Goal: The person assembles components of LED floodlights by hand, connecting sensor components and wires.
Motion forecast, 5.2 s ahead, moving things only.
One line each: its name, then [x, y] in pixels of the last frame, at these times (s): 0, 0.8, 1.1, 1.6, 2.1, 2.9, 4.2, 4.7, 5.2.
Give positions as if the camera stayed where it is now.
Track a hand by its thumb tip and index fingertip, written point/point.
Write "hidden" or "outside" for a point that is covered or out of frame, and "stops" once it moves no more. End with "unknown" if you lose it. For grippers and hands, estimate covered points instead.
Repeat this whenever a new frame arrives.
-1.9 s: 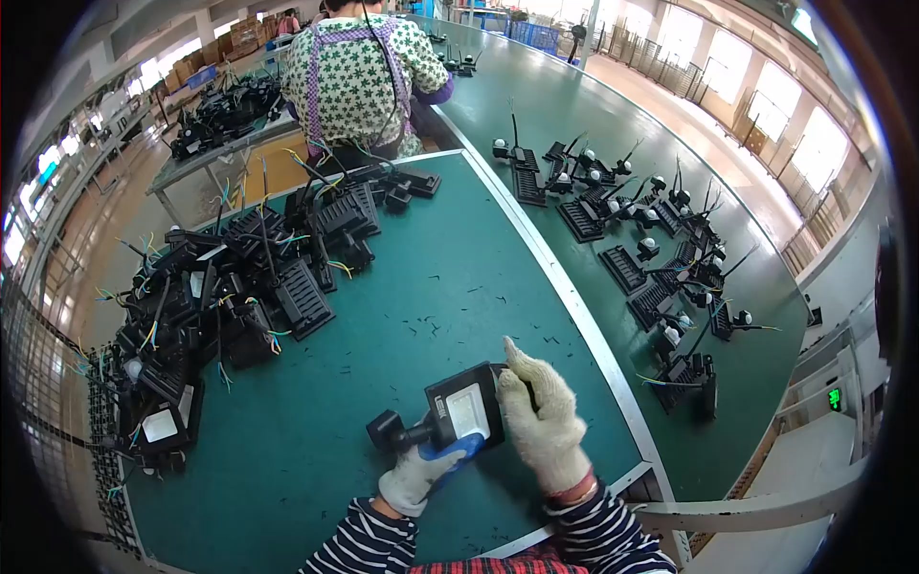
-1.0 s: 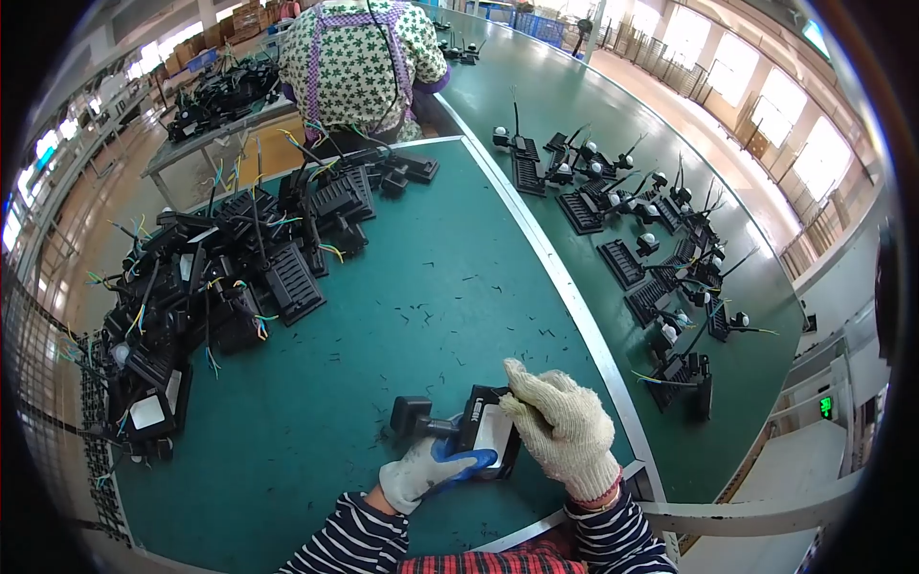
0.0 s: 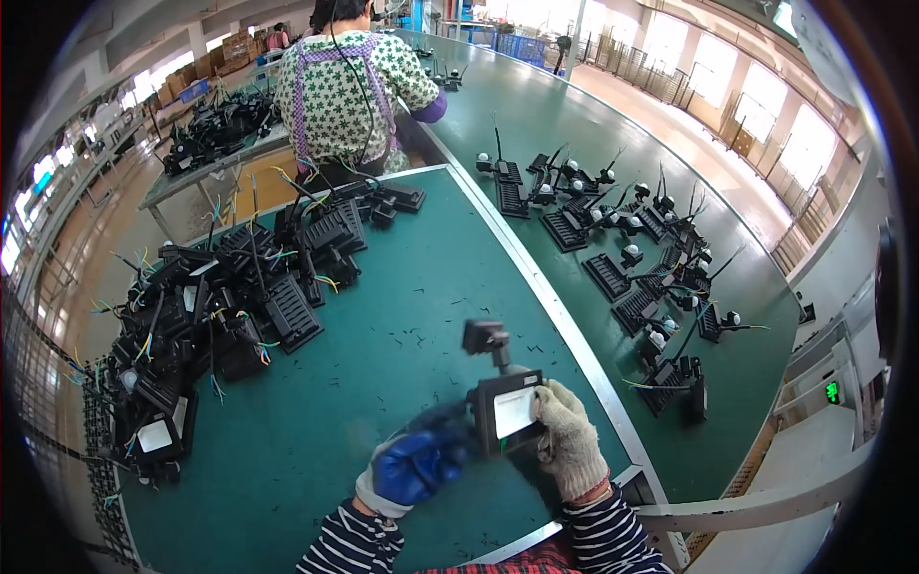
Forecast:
black sensor floodlight: [510, 409] [454, 438] [456, 445] [465, 474] [449, 467] [477, 457] [463, 409] stops
left hand: [427, 450]/[464, 416] [474, 469]/[471, 429] [486, 469]/[473, 409] [474, 480]/[486, 441] [472, 477]/[475, 430] [462, 482]/[464, 437] [493, 450]/[491, 435] [489, 443]/[489, 424] [488, 448]/[486, 425]
right hand: [532, 404]/[515, 385] [476, 429]/[486, 393] [467, 422]/[478, 388] [463, 450]/[462, 419] [462, 475]/[451, 434] [518, 366]/[498, 358] [503, 447]/[485, 406] [504, 465]/[494, 415] [515, 458]/[512, 423]

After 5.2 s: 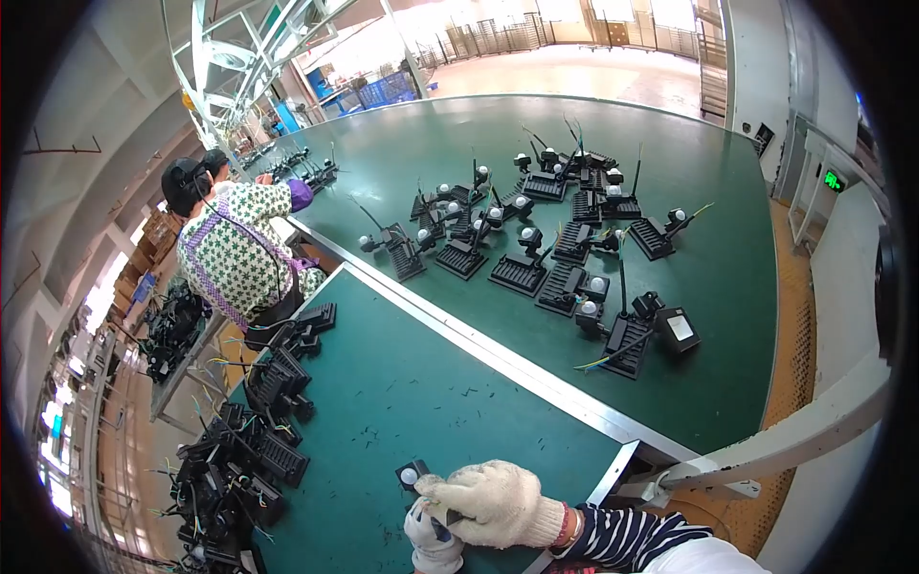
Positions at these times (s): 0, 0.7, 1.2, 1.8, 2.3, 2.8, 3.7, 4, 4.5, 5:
black sensor floodlight: [416, 481] [436, 480] [436, 471] [451, 486] [491, 444] [498, 423] [531, 374] [481, 273] [461, 284] [461, 284]
black floodlight with white face: [676, 330] [676, 330] [676, 330] [676, 330] [636, 291] [582, 254] [506, 211] [506, 211] hidden hidden
black ribbed floodlight: [627, 344] [627, 344] [627, 344] [627, 344] [600, 332] [555, 295] [486, 237] [486, 237] hidden hidden
left hand: [455, 499]/[441, 483] [470, 498]/[445, 471] [469, 488]/[452, 466] [469, 524]/[444, 470] [500, 484]/[481, 424] [514, 448]/[485, 395] [539, 396]/[530, 350] [513, 305]/[496, 264] [413, 479]/[386, 455] [291, 514]/[243, 501]
right hand: [442, 513]/[425, 487] [447, 491]/[421, 456] [427, 492]/[404, 472] [662, 326]/[682, 295] [611, 307]/[642, 275] [565, 269]/[592, 243] [547, 223]/[542, 223] [587, 228]/[583, 225] [559, 264]/[558, 250] [514, 319]/[510, 301]

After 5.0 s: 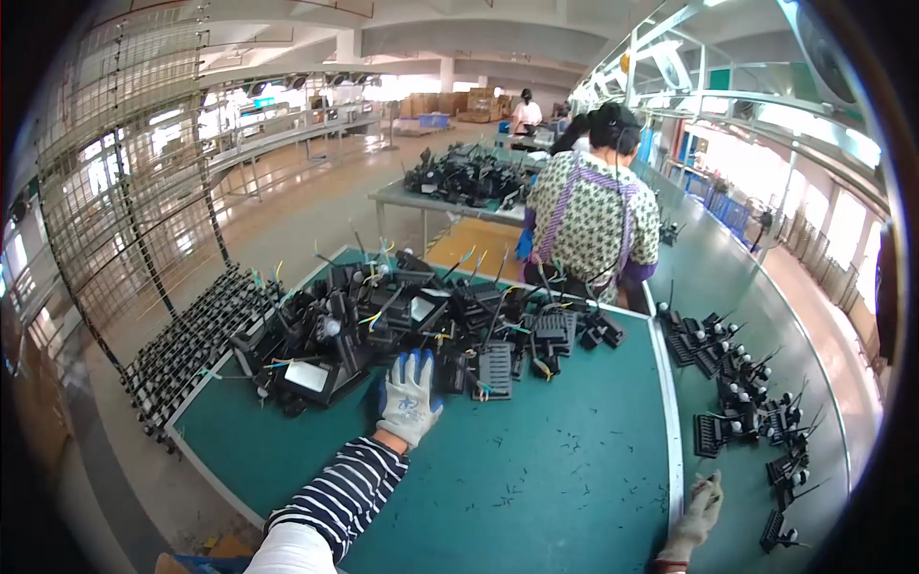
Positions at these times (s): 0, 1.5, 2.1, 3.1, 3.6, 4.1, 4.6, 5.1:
black sensor floodlight: [412, 376] [595, 488] [609, 511] [589, 553] [617, 501] [604, 505] [601, 494] [594, 505]
small metal scraper blade: hidden [638, 511] hidden hidden hidden [614, 530] [564, 566] [618, 514]
left hand: [438, 404]/[424, 353] [573, 498]/[574, 482] [585, 534]/[591, 508] [587, 555]/[595, 544] [580, 538]/[597, 522] [579, 525]/[575, 540] [573, 509]/[576, 527] [557, 539]/[573, 516]
right hand: [708, 487]/[715, 474] [637, 522]/[642, 511] [621, 509]/[640, 493] [604, 542]/[615, 519] [634, 515]/[626, 507] [625, 532]/[622, 519] outside/[572, 571] [615, 523]/[630, 508]

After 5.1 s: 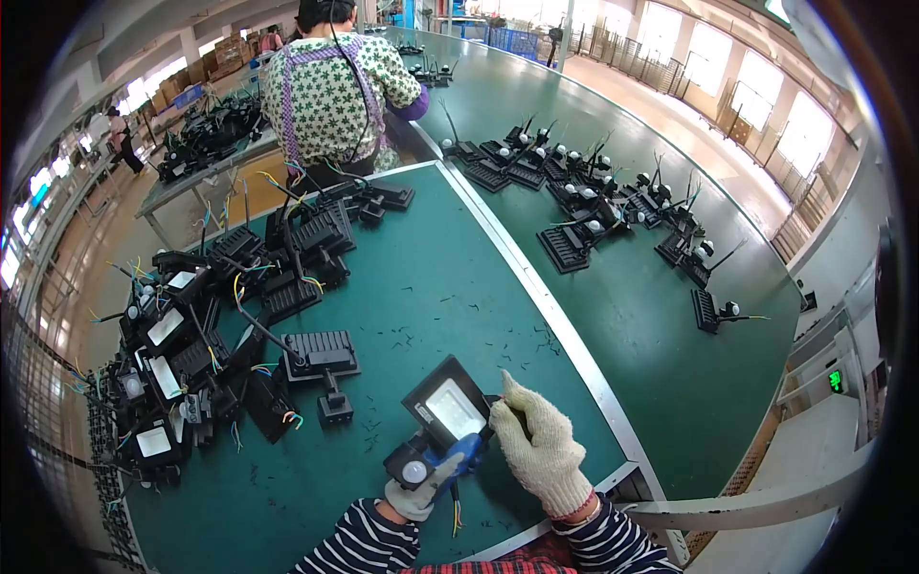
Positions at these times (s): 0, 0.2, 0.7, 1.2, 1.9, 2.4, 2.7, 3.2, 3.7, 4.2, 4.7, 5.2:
black sensor floodlight: [451, 409] [461, 416] [473, 426] [471, 431] [481, 438] [472, 426] [467, 410] [455, 431] [466, 440] [470, 446] [478, 431] [475, 430]
small metal scraper blade: [492, 400] [489, 382] [499, 381] [508, 385] [496, 399] hidden hidden hidden hidden hidden hidden hidden
left hand: [450, 455]/[453, 419] [448, 457]/[456, 428] [475, 478]/[473, 438] [461, 477]/[455, 444] [473, 477]/[479, 459] [474, 471]/[484, 454] [483, 454]/[473, 417] [450, 445]/[404, 388] [464, 446]/[433, 384] [469, 444]/[442, 405] [498, 464]/[501, 422] [484, 440]/[484, 409]
right hand: [496, 413]/[505, 385] [492, 396]/[502, 368] [505, 392]/[504, 362] [518, 393]/[508, 364] [501, 416]/[500, 382] [474, 427]/[466, 400] [461, 446]/[465, 407] [491, 430]/[480, 375] [480, 414]/[466, 369] [559, 369]/[546, 369] [529, 439]/[523, 401] [480, 430]/[481, 400]

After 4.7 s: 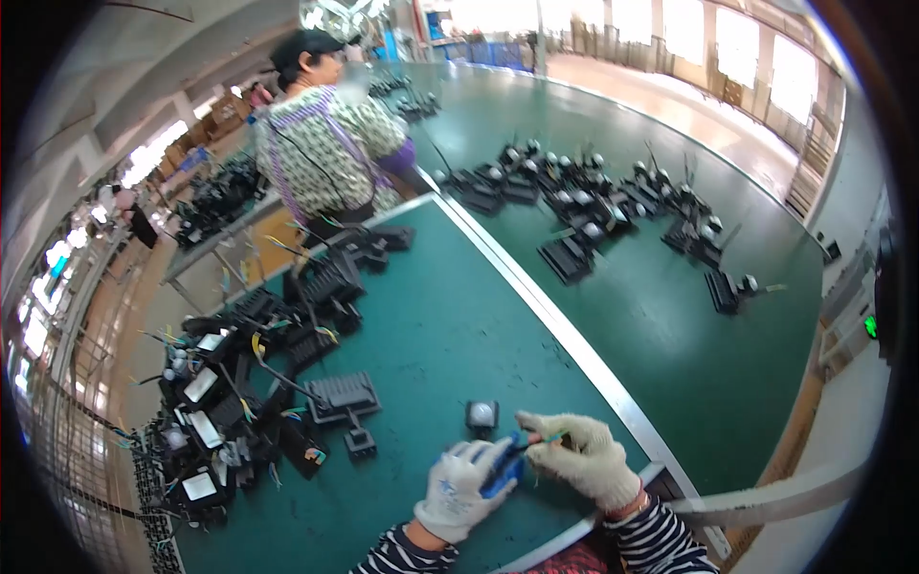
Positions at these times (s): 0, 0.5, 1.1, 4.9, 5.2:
black sensor floodlight: [488, 452] [490, 449] [487, 439] hidden [479, 427]
left hand: [510, 481]/[509, 441] [496, 460]/[492, 431] [505, 457]/[503, 444] unknown
right hand: [530, 456]/[524, 420] [482, 452]/[481, 423] [503, 450]/[489, 422] unknown

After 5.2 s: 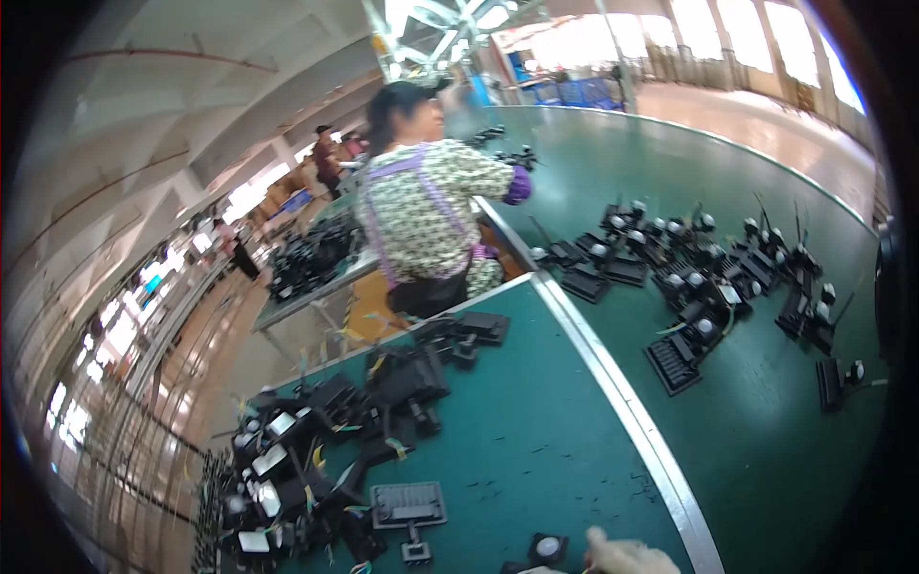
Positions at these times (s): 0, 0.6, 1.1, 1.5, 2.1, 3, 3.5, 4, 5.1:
black sensor floodlight: [540, 558] outside [751, 437] [771, 428] stops
black sensor floodlight: [408, 505] [408, 505] [408, 505] [410, 507] [558, 546] outside [578, 561] [473, 524] [525, 560]
left hand: outside outside outside [443, 569]/[405, 528] [481, 569]/[494, 544] [442, 553]/[485, 545] outside/[557, 554] outside/[476, 544] outside/[522, 559]
right hand: outside/[592, 534] outside [759, 463]/[746, 470] [631, 541]/[634, 528] outside/[573, 533] [557, 562]/[546, 536] [586, 542]/[574, 525] [574, 540]/[577, 515] [552, 568]/[553, 531]

